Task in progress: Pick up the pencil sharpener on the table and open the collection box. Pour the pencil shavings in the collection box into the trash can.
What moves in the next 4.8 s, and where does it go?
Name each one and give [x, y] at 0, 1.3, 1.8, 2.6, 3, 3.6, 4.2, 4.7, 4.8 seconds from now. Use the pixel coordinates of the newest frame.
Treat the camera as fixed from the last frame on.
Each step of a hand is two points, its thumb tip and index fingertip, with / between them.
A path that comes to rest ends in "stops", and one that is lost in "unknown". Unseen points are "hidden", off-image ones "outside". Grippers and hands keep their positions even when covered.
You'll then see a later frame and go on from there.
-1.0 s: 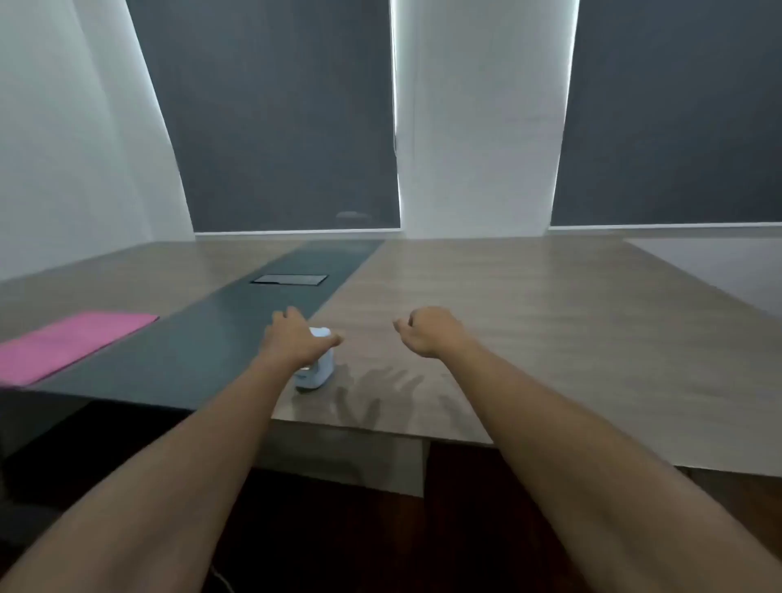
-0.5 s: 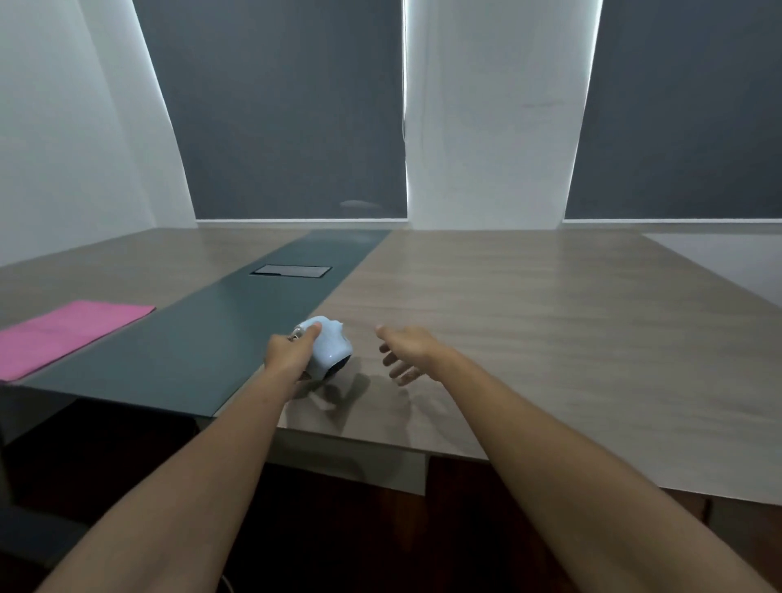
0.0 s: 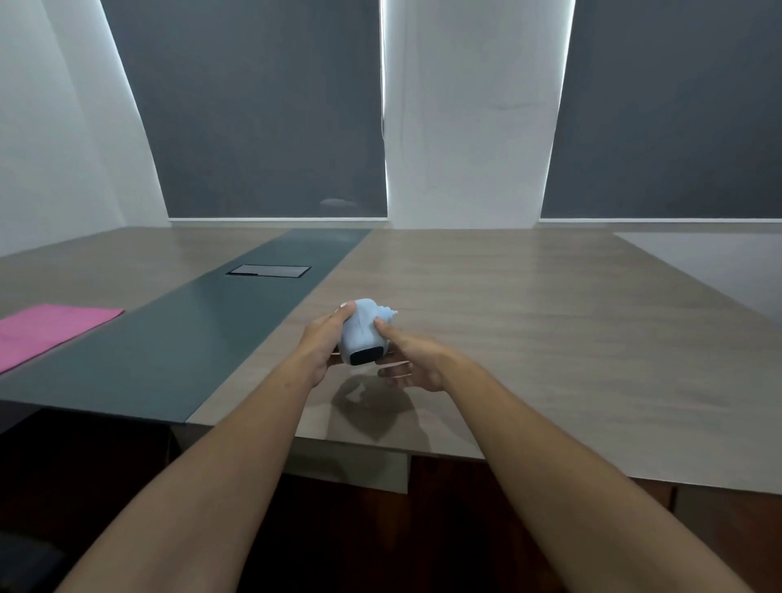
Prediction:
light blue pencil sharpener: [363, 331] [433, 347] stops
translucent shavings collection box: hidden [535, 350] outside outside outside outside outside outside outside
left hand: [354, 305]/[358, 312] [460, 312]/[433, 295] [749, 384]/[721, 379] outside outside outside outside outside outside
right hand: [374, 318]/[372, 350] [550, 354]/[552, 349] outside outside outside outside outside outside outside

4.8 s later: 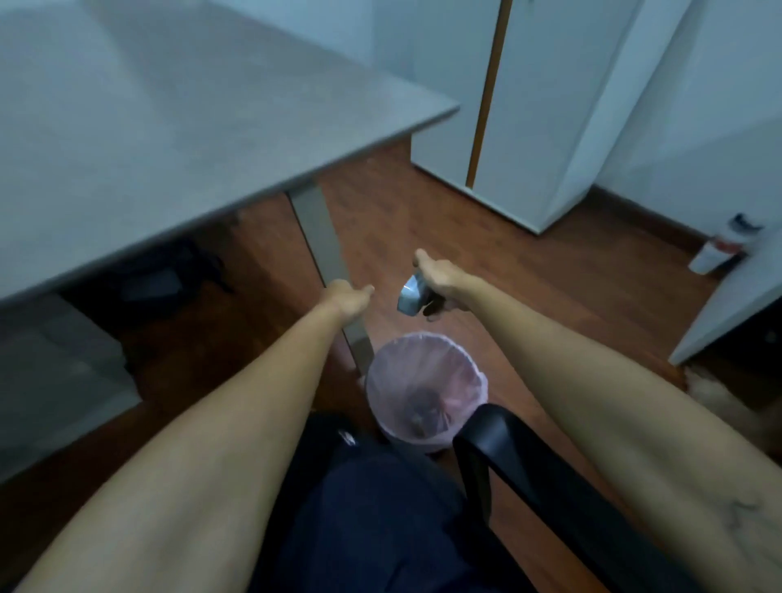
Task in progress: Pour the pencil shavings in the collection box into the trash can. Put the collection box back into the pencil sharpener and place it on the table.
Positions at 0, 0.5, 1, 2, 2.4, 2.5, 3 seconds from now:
translucent shavings collection box: [413, 295] [261, 91] outside outside outside outside hidden
left hand: [374, 283]/[353, 296] [200, 130]/[205, 165] outside outside outside outside outside
right hand: [413, 255]/[415, 287] [242, 7]/[261, 92] outside outside outside outside outside

